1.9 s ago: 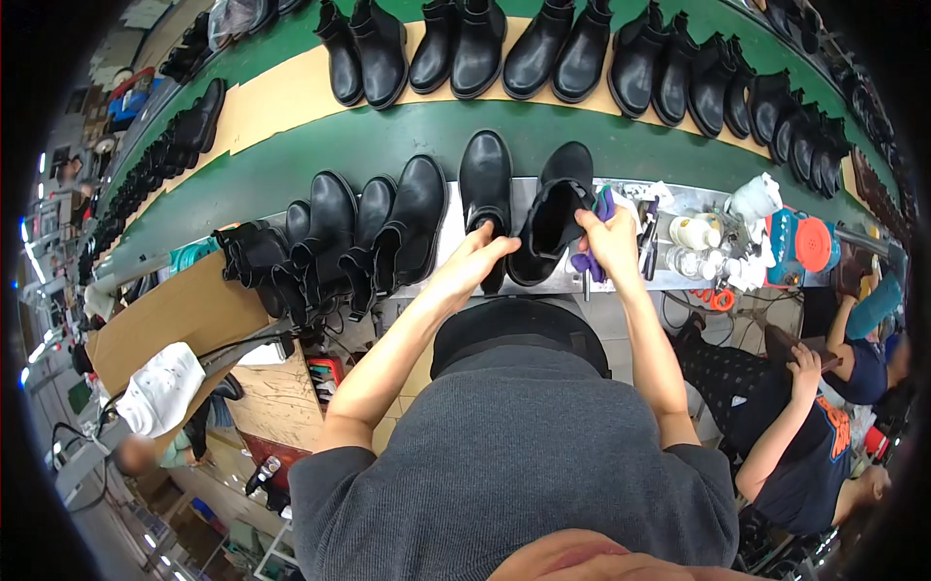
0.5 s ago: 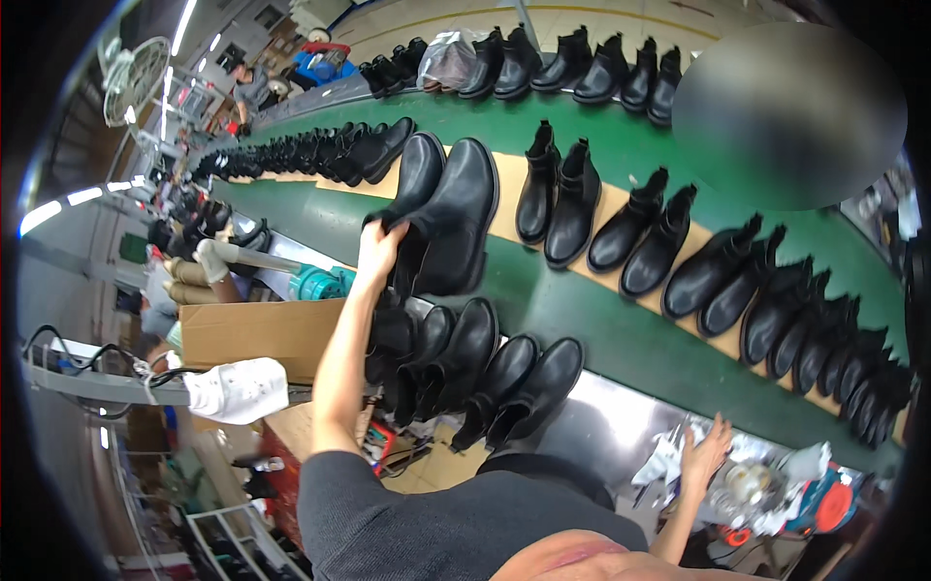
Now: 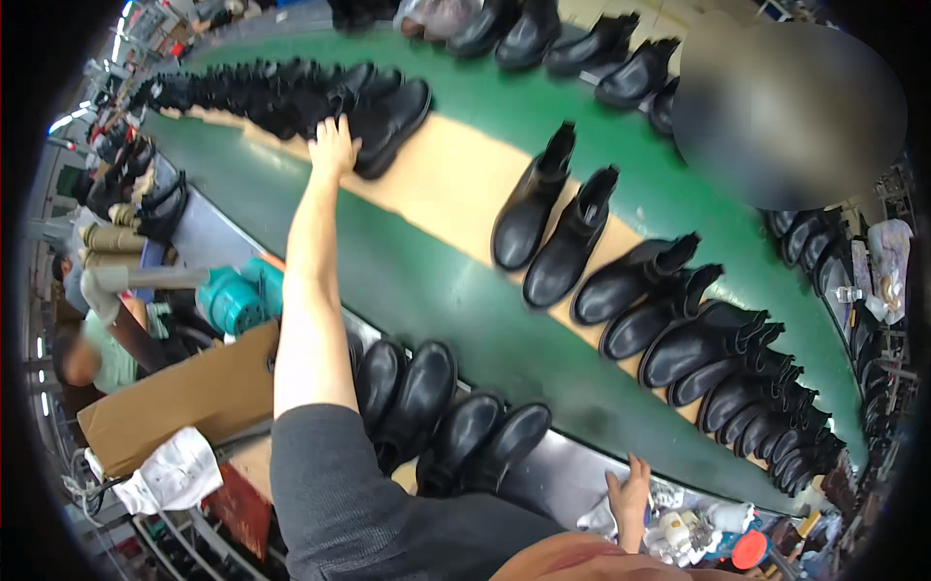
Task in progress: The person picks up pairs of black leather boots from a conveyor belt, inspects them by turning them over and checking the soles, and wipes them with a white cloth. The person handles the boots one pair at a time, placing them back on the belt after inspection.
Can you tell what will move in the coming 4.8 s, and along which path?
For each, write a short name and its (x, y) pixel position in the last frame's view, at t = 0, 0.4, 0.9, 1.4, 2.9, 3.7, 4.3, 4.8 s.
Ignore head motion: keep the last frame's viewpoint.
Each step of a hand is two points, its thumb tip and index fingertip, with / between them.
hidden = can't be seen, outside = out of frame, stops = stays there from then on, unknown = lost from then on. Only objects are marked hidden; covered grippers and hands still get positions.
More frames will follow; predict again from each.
black leather ankle boot: (370, 102) hidden hidden hidden (349, 93) stops
black leather ankle boot: (390, 128) hidden hidden hidden (370, 115) stops
black leather ankle boot: (458, 440) (458, 440) (453, 438) (491, 434) (573, 485) (583, 419) (527, 448) (504, 436)
black leather ankle boot: (506, 447) (506, 447) (500, 449) (533, 471) (624, 492) (627, 460) (577, 487) (568, 481)
left hand: (358, 144)/(342, 114) (409, 224)/(402, 188) (420, 443)/(420, 432) (457, 433)/(473, 431) (551, 482)/(562, 442) (533, 440)/(553, 432) (498, 456)/(515, 442) (525, 433)/(519, 374)
right hand: (610, 477)/(634, 456) (552, 478)/(566, 454) (496, 441)/(513, 432) (527, 465)/(547, 437) (646, 474)/(661, 447) (638, 461)/(618, 454) (592, 489)/(586, 468) (559, 457)/(610, 424)

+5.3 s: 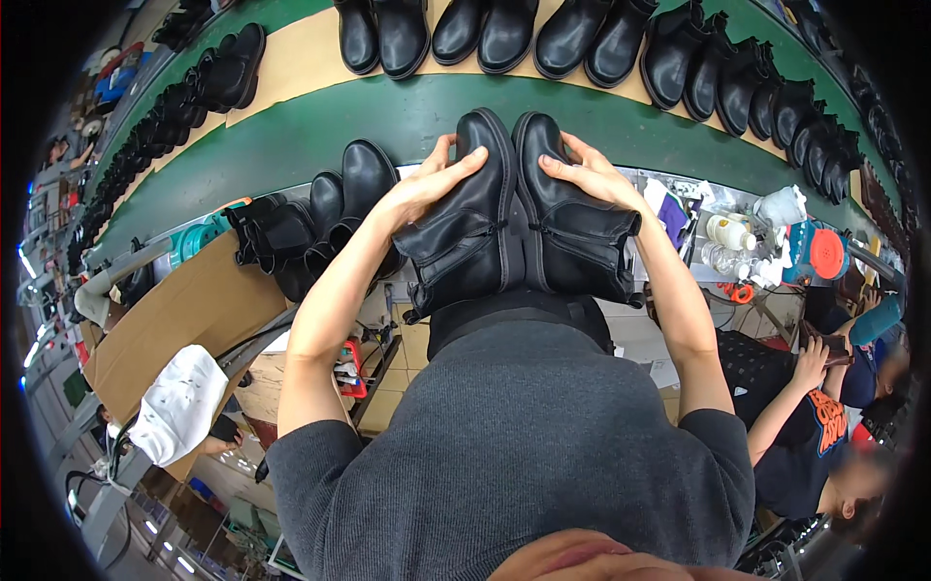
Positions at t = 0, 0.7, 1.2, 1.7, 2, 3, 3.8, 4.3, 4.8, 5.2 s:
black leather ankle boot: (465, 215) (466, 223) (472, 213) (478, 202) (482, 195) stops
black leather ankle boot: (567, 215) (571, 221) (575, 214) (498, 233) (377, 377) (260, 370) (233, 343) hidden hidden hidden
black leather ankle boot: hidden hidden hidden hidden hidden hidden hidden hidden (296, 439) (369, 388)
left hand: (488, 148)/(463, 147) (488, 145)/(462, 144) (498, 179)/(445, 143) (466, 218)/(461, 211) (372, 396)/(373, 368) (242, 369)/(248, 365) (215, 342)/(217, 336) (203, 346)/(205, 342) (283, 442)/(295, 441) (374, 398)/(377, 372)
right hand: (540, 165)/(559, 134) (538, 158)/(567, 143) (554, 175)/(578, 146) (437, 185)/(433, 144) (342, 379)/(321, 329) (350, 350)/(353, 337) (358, 349)/(360, 336) (372, 358)/(374, 344) (617, 242)/(622, 233) (677, 250)/(676, 249)

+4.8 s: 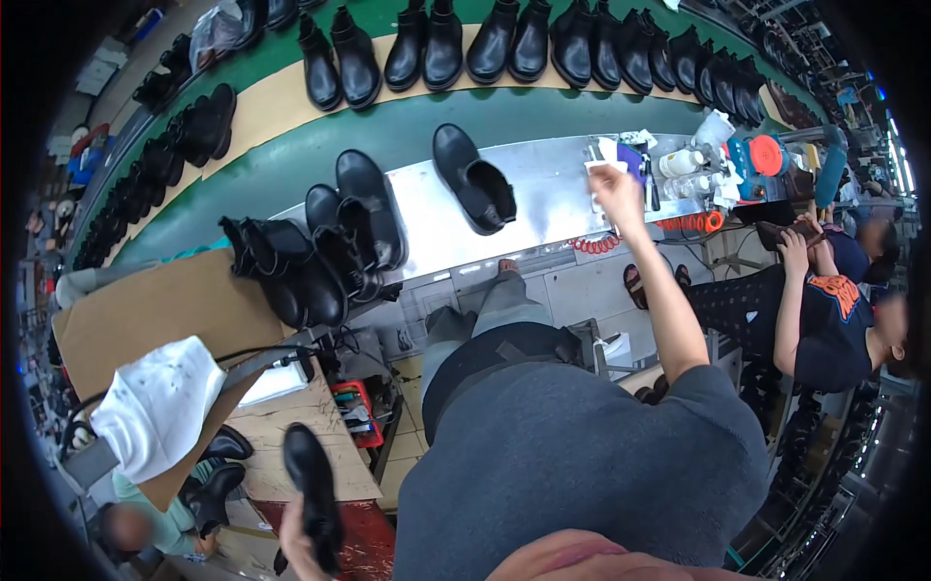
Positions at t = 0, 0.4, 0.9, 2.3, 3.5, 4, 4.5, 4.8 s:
black leather ankle boot: (313, 491) (397, 361) (560, 106) (569, 181) (567, 189) (566, 190) (504, 223) (512, 250)
thin brown stick tool: hidden hidden (639, 181) hidden hidden (730, 189) (641, 148) (592, 196)
left hand: (297, 496)/(312, 495) (406, 366)/(401, 350) (533, 64)/(560, 99) (539, 79)/(566, 86) (526, 85)/(543, 97) (562, 146)/(549, 146) (549, 192)/(548, 190) (581, 237)/(544, 235)
right hand: (591, 179)/(591, 174) (640, 197)/(640, 197) (623, 205)/(631, 195) (627, 234)/(612, 234) (607, 218)/(592, 202) (743, 212)/(727, 207) (653, 167)/(642, 161) (606, 204)/(616, 222)

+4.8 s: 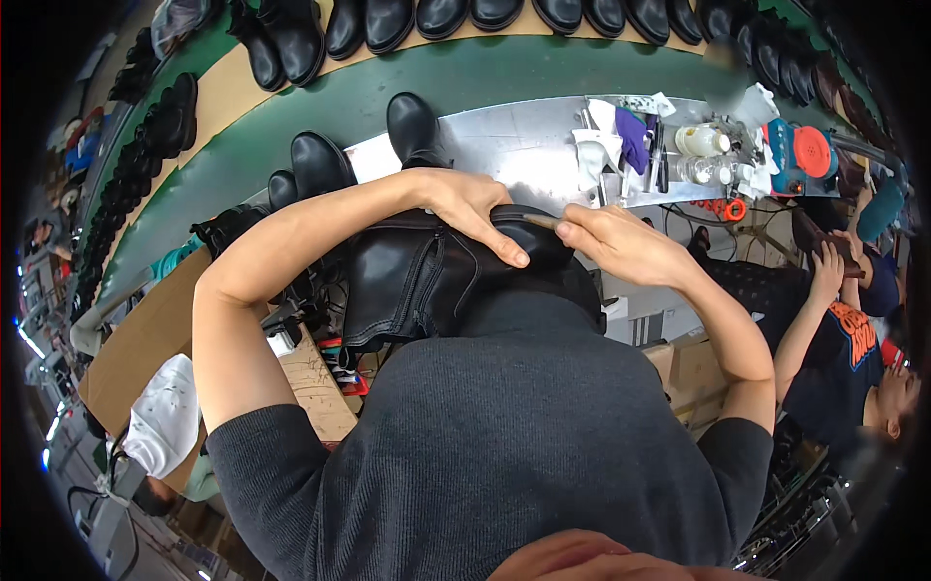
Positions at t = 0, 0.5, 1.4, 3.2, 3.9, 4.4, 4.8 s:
black leather ankle boot: (416, 132) (416, 132) (416, 132) (416, 132) (426, 160) (387, 161) (379, 157)
black leather ankle boot: (444, 273) (447, 273) (451, 234) (521, 159) (584, 118) (443, 156) (436, 154)
thin brown stick tool: (540, 221) (536, 232) (618, 116) (613, 137) stops
left hand: (521, 268)/(493, 246) (531, 261)/(489, 244) (500, 189)/(490, 197) (506, 92)/(515, 88) (409, 181)/(406, 151) (387, 176)/(377, 149) (422, 176)/(389, 175)
right hand: (563, 226)/(581, 240) (558, 243)/(579, 239) (609, 119)/(632, 96) (537, 97)/(527, 105) (576, 66)/(508, 72) (448, 139)/(459, 142) (513, 119)/(502, 112)

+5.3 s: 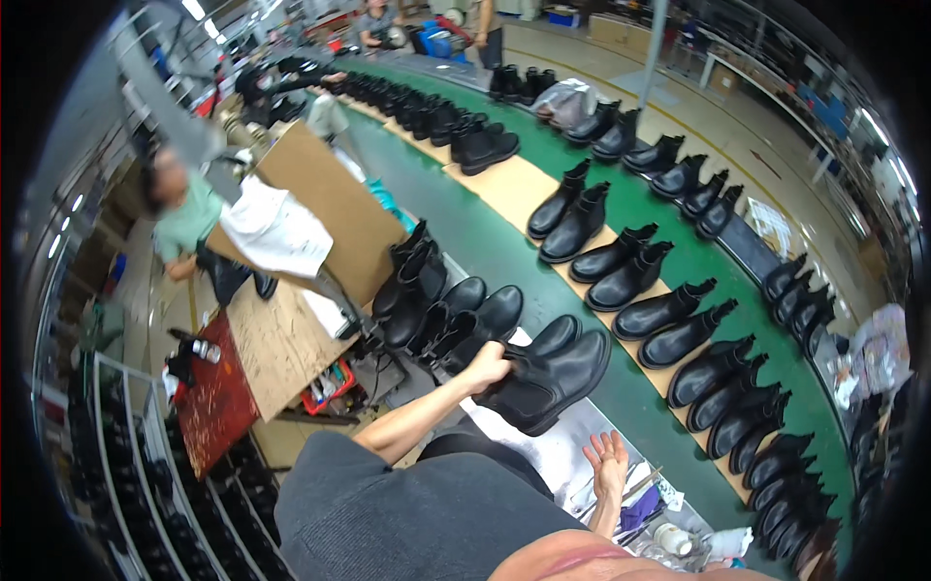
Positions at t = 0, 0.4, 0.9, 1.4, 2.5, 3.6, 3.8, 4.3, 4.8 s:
black leather ankle boot: (541, 349) (565, 220) (539, 203) (565, 232) (508, 157) (513, 149) stops
black leather ankle boot: (550, 382) (498, 228) (479, 219) (513, 240) (527, 164) stops
black leather ankle boot: (559, 202) (559, 202) (559, 202) (559, 202) (559, 202) (560, 208) (555, 209) (617, 206) (581, 401)
black leather ankle boot: (576, 225) (576, 225) (576, 225) (576, 225) (576, 225) (591, 221) (585, 228) (598, 240) (548, 372)
left hand: (517, 368)/(523, 361) (523, 252)/(541, 256) (509, 247)/(526, 250) (532, 248)/(551, 252) (546, 160)/(548, 143) (597, 193)/(597, 173) (591, 196)/(588, 178) (609, 224)/(615, 214) (553, 376)/(557, 374)
right hand: (605, 449)/(615, 433) (614, 437)/(624, 414) (617, 419)/(617, 415) (642, 220)/(658, 203) (605, 368)/(606, 368) (641, 406)/(637, 417) (643, 441)/(647, 440) (672, 411)/(673, 392) (596, 432)/(592, 429)

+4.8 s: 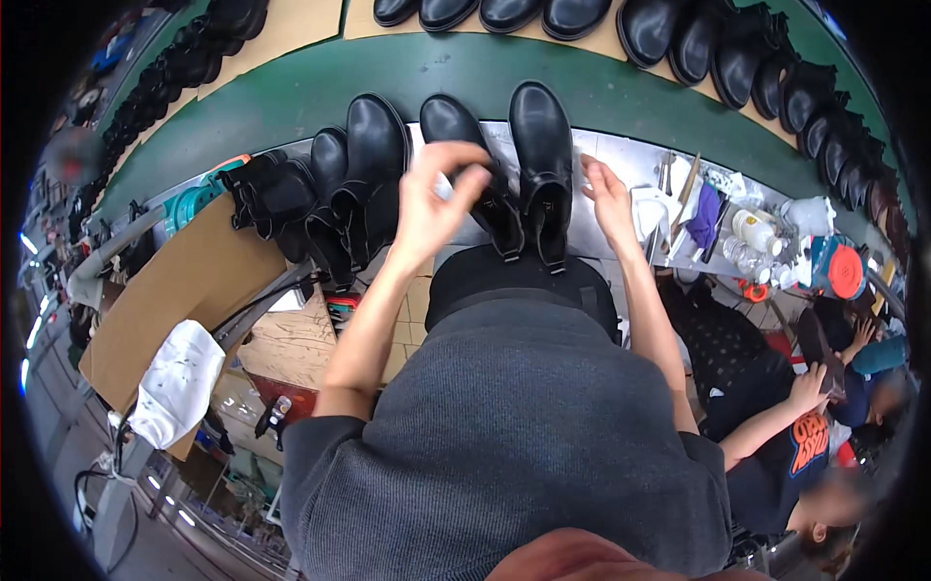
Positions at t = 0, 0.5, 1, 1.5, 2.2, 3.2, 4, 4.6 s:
black leather ankle boot: (543, 167) (539, 95) (511, 135) (567, 128) (597, 130) (575, 22) (573, 177) (613, 233)
black leather ankle boot: (471, 171) (523, 139) (472, 70) (475, 101) (465, 119) (488, 47) (465, 167) (456, 217)
left hand: (481, 171)/(483, 160) (405, 121)/(459, 118) (439, 96)/(502, 105) (435, 95)/(496, 83) (428, 103)/(468, 102) (439, 85)/(479, 85) (493, 132)/(425, 103) (479, 105)/(448, 105)
right hand: (593, 164)/(584, 156) (593, 142)/(563, 149) (637, 103)/(589, 105) (602, 113)/(604, 100) (615, 111)/(618, 96) (617, 41)/(591, 60) (537, 150)/(591, 101) (586, 115)/(591, 106)

